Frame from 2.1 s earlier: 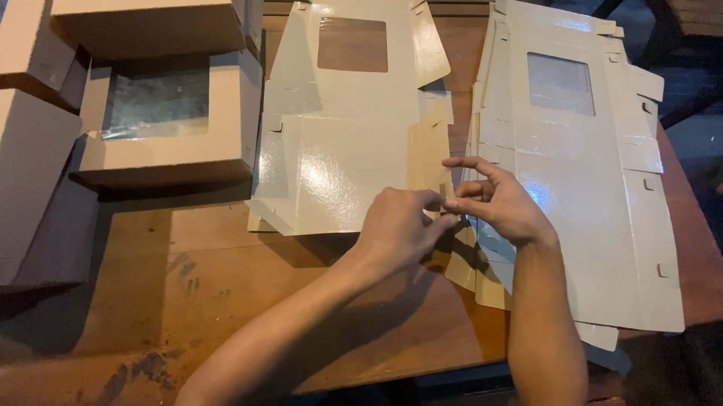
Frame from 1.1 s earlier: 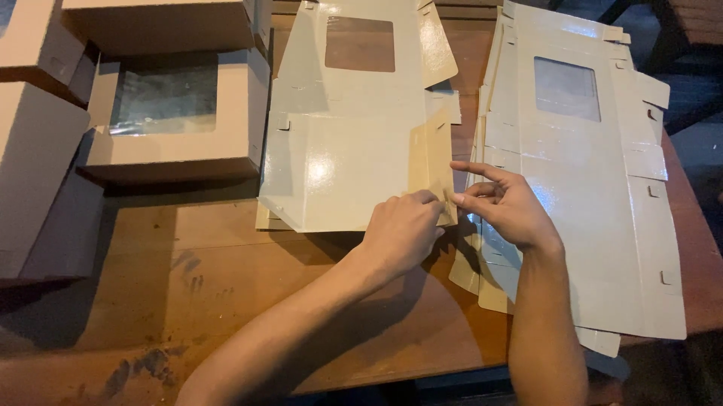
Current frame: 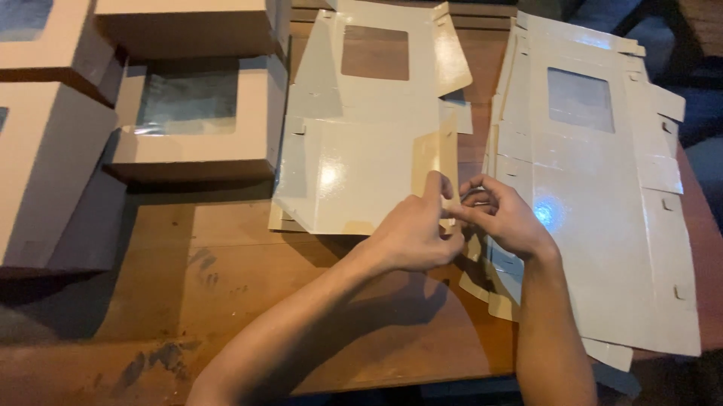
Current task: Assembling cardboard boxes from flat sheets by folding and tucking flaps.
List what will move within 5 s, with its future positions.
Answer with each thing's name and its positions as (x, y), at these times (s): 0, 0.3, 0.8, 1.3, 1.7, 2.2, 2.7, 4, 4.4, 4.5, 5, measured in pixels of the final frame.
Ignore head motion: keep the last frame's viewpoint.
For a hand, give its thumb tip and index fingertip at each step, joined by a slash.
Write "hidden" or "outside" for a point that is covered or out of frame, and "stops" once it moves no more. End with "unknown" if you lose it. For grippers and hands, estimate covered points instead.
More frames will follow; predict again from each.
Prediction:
left hand: (462, 240)/(449, 201) (421, 207)/(410, 196) (276, 184)/(263, 211) (310, 201)/(300, 207) (307, 217)/(287, 224) (319, 212)/(306, 226) (334, 218)/(330, 223) (339, 217)/(328, 202) (346, 222)/(335, 205) stops
right hand: (456, 212)/(457, 194) (468, 218)/(468, 184) (483, 209)/(484, 171) (482, 190)/(498, 174) (368, 256)/(396, 233) (354, 218)/(368, 219) (361, 220)/(360, 214) (356, 227)/(361, 206) (352, 230)/(358, 219) (350, 232)/(356, 221) (349, 235)/(351, 222)

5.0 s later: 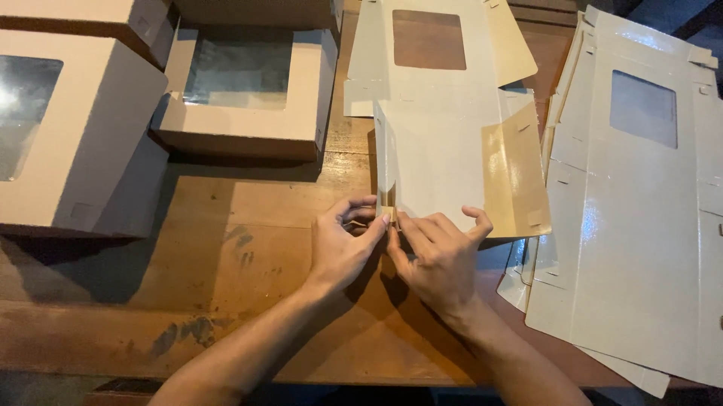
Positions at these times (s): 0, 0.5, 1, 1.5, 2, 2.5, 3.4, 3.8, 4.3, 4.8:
cardboard box blank with window: (434, 109) (435, 110) (433, 109) (430, 109) (433, 110) (437, 109) (437, 108) (432, 114) (423, 124) (438, 137)
left hand: (389, 215)/(377, 197) (389, 213)/(379, 198) (389, 213)/(377, 201) (389, 215)/(382, 205) (385, 213)/(389, 207) (388, 221)/(388, 216) (408, 233)/(401, 232) (392, 216)/(370, 237) (362, 240)/(347, 256) (356, 249)/(334, 264)
right hand: (393, 229)/(396, 216) (392, 227)/(396, 212) (386, 230)/(393, 211) (387, 229)/(391, 212) (390, 230)/(394, 207) (375, 255)/(393, 207) (397, 231)/(394, 224) (391, 255)/(394, 233) (558, 165)/(566, 164) (566, 147)/(539, 146)

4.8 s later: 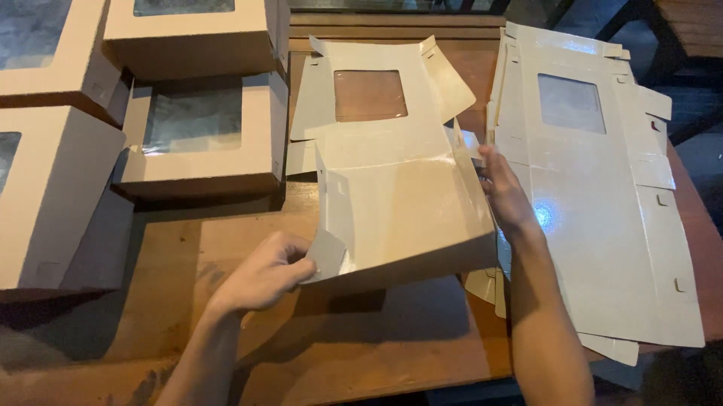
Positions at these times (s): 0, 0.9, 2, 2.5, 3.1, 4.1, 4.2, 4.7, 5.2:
cardboard box blank with window: (382, 153) (401, 178) (381, 194) (379, 198) (389, 207) (374, 197) (375, 195) (386, 182) (386, 178)
left hand: (321, 267)/(302, 285) (322, 210)/(312, 196) (320, 235)/(331, 194) (344, 225)/(322, 170) (362, 249)/(332, 204) (317, 219)/(310, 218) (318, 214)/(310, 212) (333, 186)/(323, 184) (429, 205)/(438, 175)
right hand: (494, 146)/(478, 149) (488, 192)/(489, 165) (468, 215)/(450, 168) (446, 229)/(461, 143) (484, 250)/(469, 179) (440, 210)/(447, 190) (445, 210)/(457, 187) (451, 203)/(461, 188) (447, 201)/(454, 185)

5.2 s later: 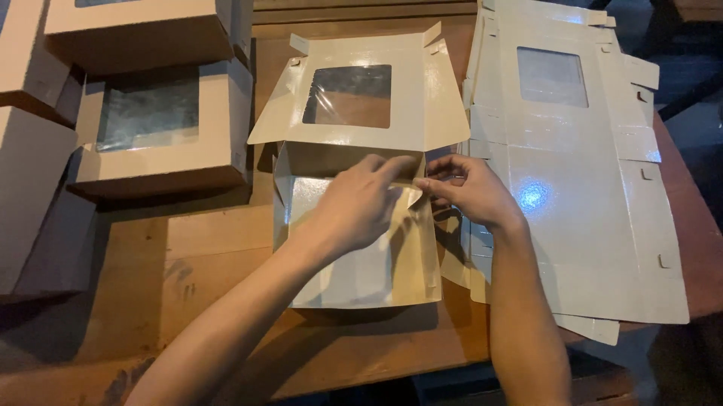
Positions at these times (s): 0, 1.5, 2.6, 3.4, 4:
left hand: (395, 191)/(406, 159) (406, 175)/(414, 159) (416, 183)/(416, 169) (423, 197)/(425, 176) (284, 153)/(278, 167)
right hand: (416, 186)/(425, 170) (426, 181)/(429, 156) (423, 179)/(432, 156) (429, 166)/(427, 160) (424, 176)/(430, 172)

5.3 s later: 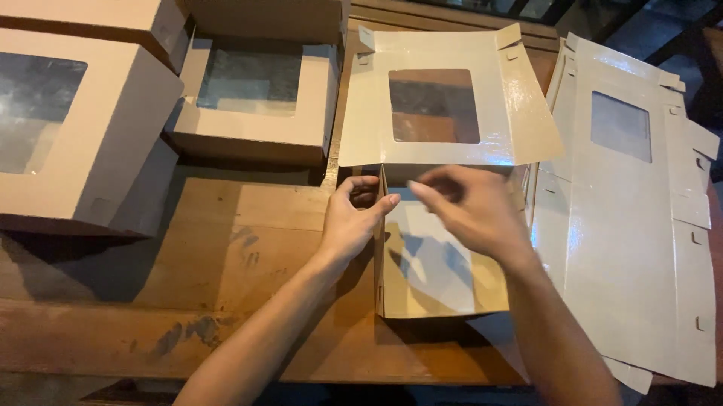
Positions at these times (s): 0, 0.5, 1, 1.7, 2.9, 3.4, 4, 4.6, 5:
left hand: (400, 197)/(377, 183) (401, 203)/(376, 188) (389, 197)/(384, 190) (375, 190)/(378, 191) (380, 193)/(392, 196) (383, 189)/(383, 187) (383, 197)/(378, 201) (378, 195)/(375, 203) (380, 198)/(373, 204)
right hand: (415, 188)/(421, 183) (387, 182)/(387, 184) (396, 179)/(391, 178) (385, 187)/(383, 185) (392, 228)/(377, 182) (393, 256)/(372, 190) (382, 193)/(379, 205) (383, 195)/(380, 204) (384, 200)/(388, 210)

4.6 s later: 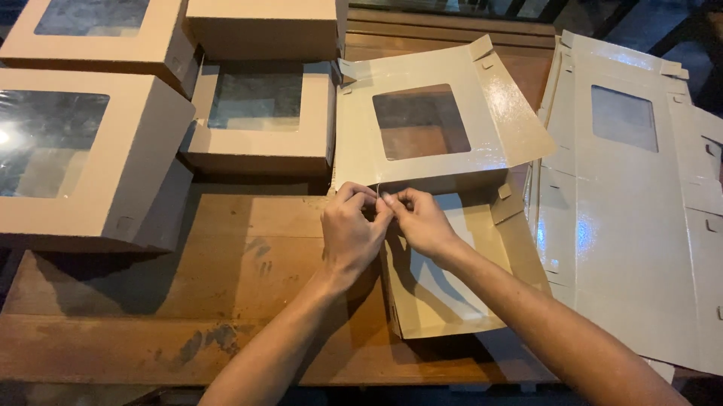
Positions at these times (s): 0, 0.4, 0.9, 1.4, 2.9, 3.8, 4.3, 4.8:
cardboard box blank with window: (436, 185) (437, 188) (428, 199) (437, 205) (444, 213) (459, 233) (479, 212) (476, 211)
left hand: (381, 198)/(379, 207) (383, 200)/(377, 207) (362, 216)/(357, 227) (384, 201)/(370, 222) (364, 194)/(350, 192) (372, 206)/(354, 197) (370, 189)/(367, 159) (348, 181)/(353, 177)
right hand: (387, 198)/(385, 207) (387, 203)/(393, 213) (550, 117)/(555, 126) (530, 171)/(523, 154) (568, 177)/(609, 145) (611, 210)/(684, 216) (648, 217)/outside (620, 215)/(669, 226)

